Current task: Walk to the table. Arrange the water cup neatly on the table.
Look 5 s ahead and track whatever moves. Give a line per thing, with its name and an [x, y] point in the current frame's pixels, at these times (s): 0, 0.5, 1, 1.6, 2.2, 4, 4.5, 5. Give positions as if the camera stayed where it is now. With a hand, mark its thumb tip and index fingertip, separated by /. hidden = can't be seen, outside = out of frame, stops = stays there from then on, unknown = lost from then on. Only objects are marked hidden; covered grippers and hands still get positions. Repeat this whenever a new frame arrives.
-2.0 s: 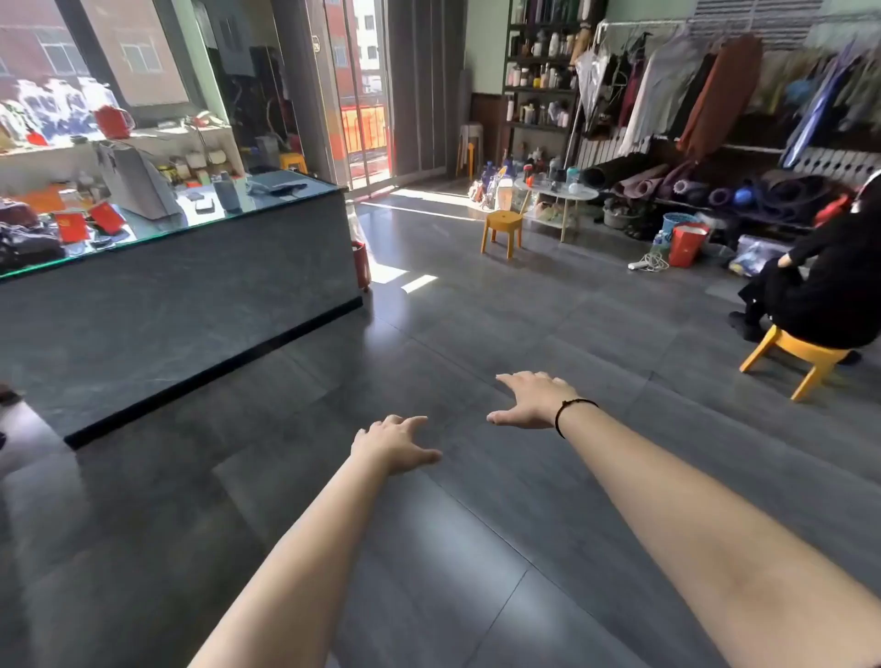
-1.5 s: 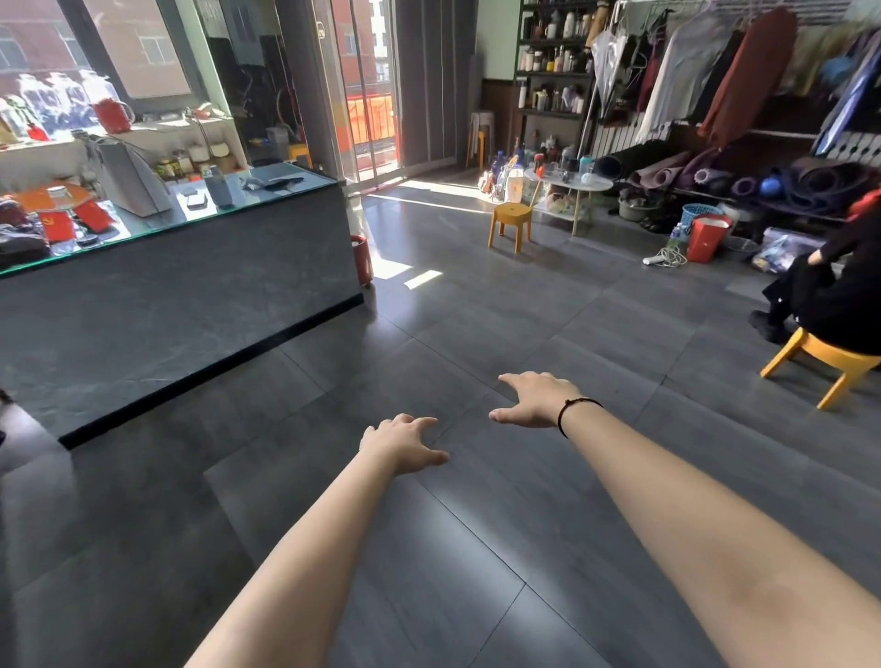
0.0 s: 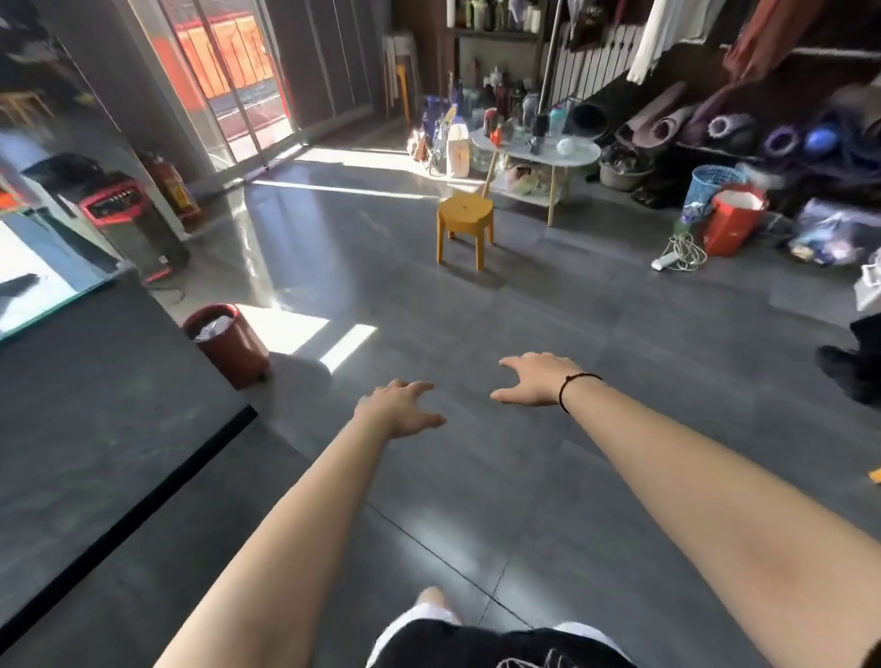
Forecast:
left hand: [447, 416]/[432, 379] [445, 225]/[438, 215] [474, 157]/[471, 155] [517, 107]/[513, 108] [559, 90]/[559, 95] unknown
right hand: [492, 392]/[501, 359] [473, 215]/[485, 206] [499, 148]/[509, 145] [529, 98]/[536, 100] [576, 85]/[581, 89] [543, 142]/[542, 147] [549, 144]/[544, 142] [534, 152]/[540, 139]

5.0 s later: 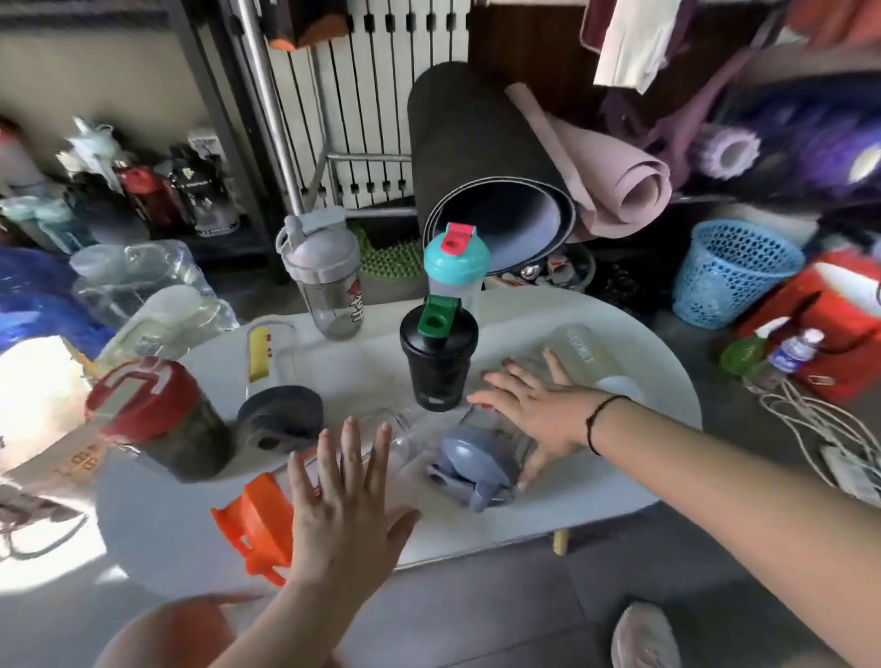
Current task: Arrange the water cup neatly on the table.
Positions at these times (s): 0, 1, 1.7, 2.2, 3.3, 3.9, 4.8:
white-lidded translucent shaker cup: [595, 369] [595, 369] [595, 369] [601, 387] [598, 342] [589, 254] [559, 263]
teal-lidded shaker cup with pink cap: [456, 269] [456, 269] [456, 269] [456, 269] [463, 274] [505, 256] [508, 264]
left hand: [408, 519]/[366, 457] [427, 480]/[381, 416] [406, 407]/[379, 354] [488, 350]/[481, 299] [486, 282]/[483, 223] [523, 264]/[510, 211] [497, 288]/[496, 221]
right hand: [516, 485]/[470, 388] [507, 488]/[482, 386] [491, 445]/[474, 366] [659, 367]/[575, 347] [606, 386]/[585, 307] [569, 253]/[578, 234] [543, 300]/[561, 265]

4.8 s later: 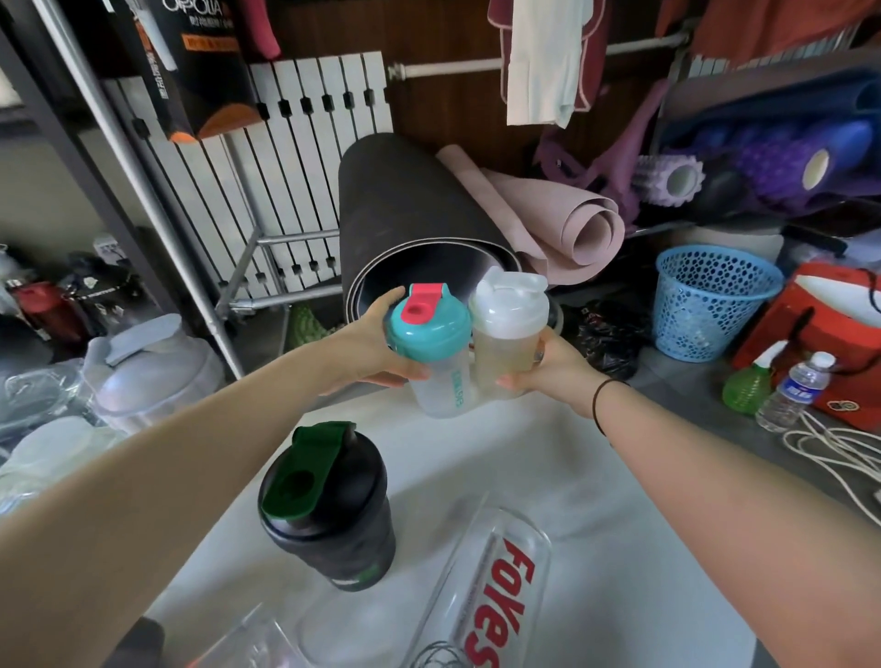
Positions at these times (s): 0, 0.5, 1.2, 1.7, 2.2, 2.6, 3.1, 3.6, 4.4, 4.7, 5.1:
black shaker cup with green cap: [330, 504] [330, 504] [330, 504] [330, 504] [330, 504] [330, 504] [330, 504] [330, 504] [338, 379] [340, 377] [344, 375]
left hand: [425, 381]/[416, 293] [422, 385]/[419, 325] [424, 384]/[418, 326] [420, 385]/[411, 328] [430, 375]/[396, 317] [429, 377]/[397, 321] [405, 391]/[359, 300] [245, 528]/[315, 387] [371, 395]/[311, 345] [369, 394]/[304, 335] [366, 391]/[302, 330]
right hand: [495, 383]/[511, 332] [503, 393]/[505, 338] [491, 376]/[525, 314] [497, 379]/[545, 305] [489, 383]/[507, 314] [486, 383]/[506, 318] [504, 412]/[535, 341] [514, 467]/[529, 405] [515, 498]/[514, 422] stops

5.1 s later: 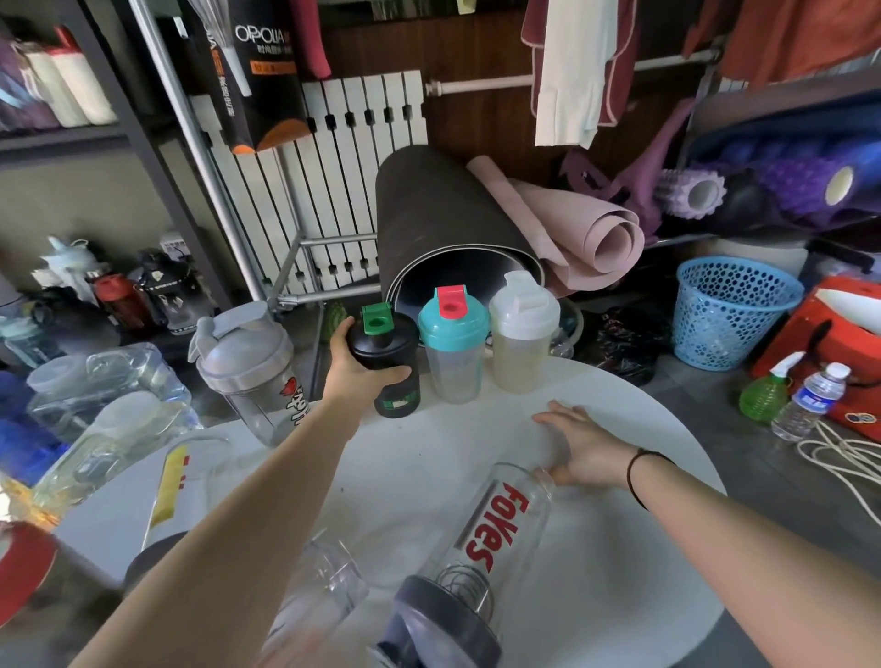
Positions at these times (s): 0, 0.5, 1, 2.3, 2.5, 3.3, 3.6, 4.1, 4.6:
clear FoYes shaker with gray lid and wire ball: [471, 572] [471, 572] [471, 572] [544, 393] [570, 378] [567, 370] [563, 369] [568, 369] [572, 369]
clear shaker cup with orange lid: [310, 603] [310, 603] [310, 603] [310, 603] [310, 603] [310, 603] [310, 603] [310, 603] [245, 667]
left hand: [407, 373]/[354, 320] [410, 373]/[342, 317] [409, 403]/[332, 329] [553, 465]/[485, 350] [587, 436]/[514, 340] [587, 424]/[527, 339] [588, 415]/[526, 340] [583, 421]/[525, 348] [336, 650]/[348, 492]
right hand: [531, 471]/[532, 408] [534, 471]/[537, 413] [557, 484]/[500, 398] [515, 463]/[535, 412] [553, 436]/[568, 388] [554, 409]/[576, 356] [546, 402]/[555, 365] [561, 435]/[576, 370] [576, 560]/[598, 454]

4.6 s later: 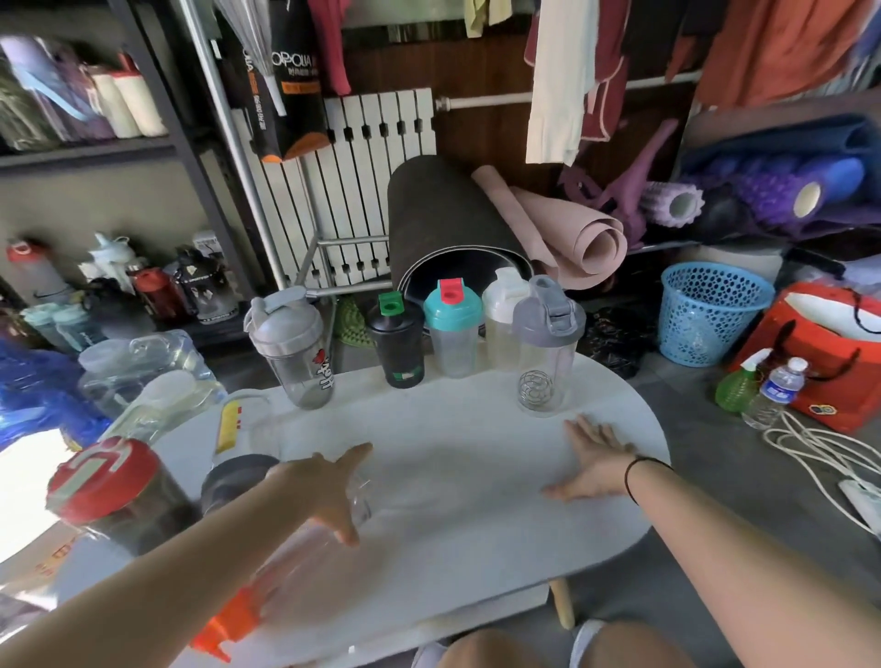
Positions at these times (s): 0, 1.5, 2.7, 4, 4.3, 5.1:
clear shaker cup with orange lid: [282, 572] [455, 379] [459, 364] [467, 358] stops
clear shaker with gray lid and yellow label: [244, 449] [244, 449] [244, 449] [244, 449] [244, 449] [300, 429]
left hand: [357, 542]/[366, 436] [483, 477]/[492, 475] [503, 412]/[425, 379] [479, 430]/[423, 387] [351, 410]/[353, 384] unknown
right hand: [543, 492]/[568, 417] [543, 491]/[567, 420] [526, 396]/[571, 348] [542, 454]/[562, 399] [550, 464]/[574, 424] [554, 472]/[570, 446]

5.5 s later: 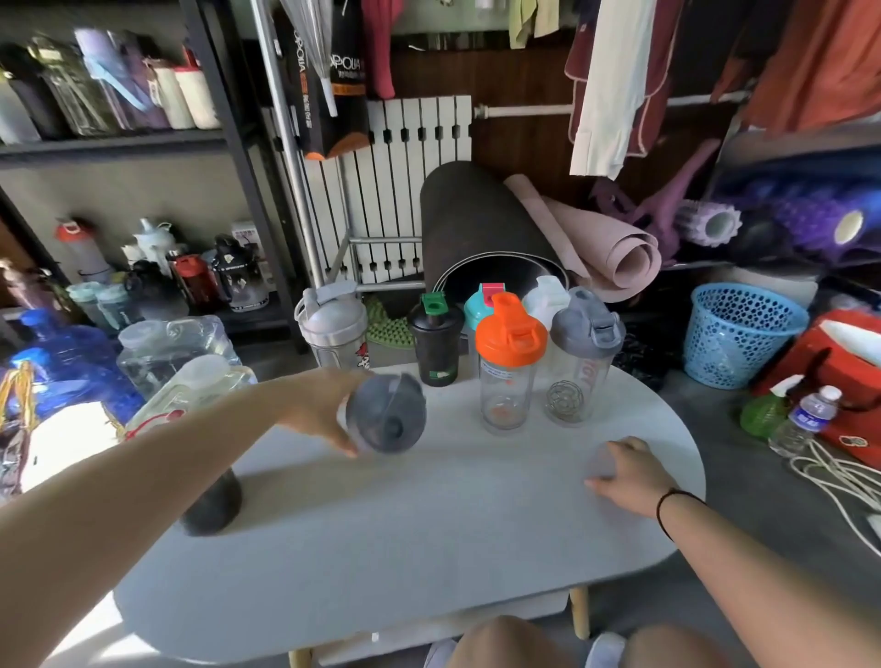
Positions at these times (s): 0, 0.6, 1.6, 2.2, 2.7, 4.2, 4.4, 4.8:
clear shaker with gray lid and yellow label: [377, 410] [435, 394] [436, 383] [439, 375] stops
left hand: [356, 454]/[383, 388] [461, 412]/[416, 372] [469, 424]/[420, 402] [478, 408]/[412, 388] [477, 406]/[410, 384] [458, 434]/[425, 402] [460, 437]/[422, 400] [390, 415]/[346, 398]
right hand: [588, 477]/[605, 447] [572, 484]/[592, 450] [554, 512]/[601, 436] [555, 512]/[599, 435] [553, 512]/[600, 436] [565, 418]/[587, 384] [566, 422]/[586, 385] [571, 444]/[600, 401]

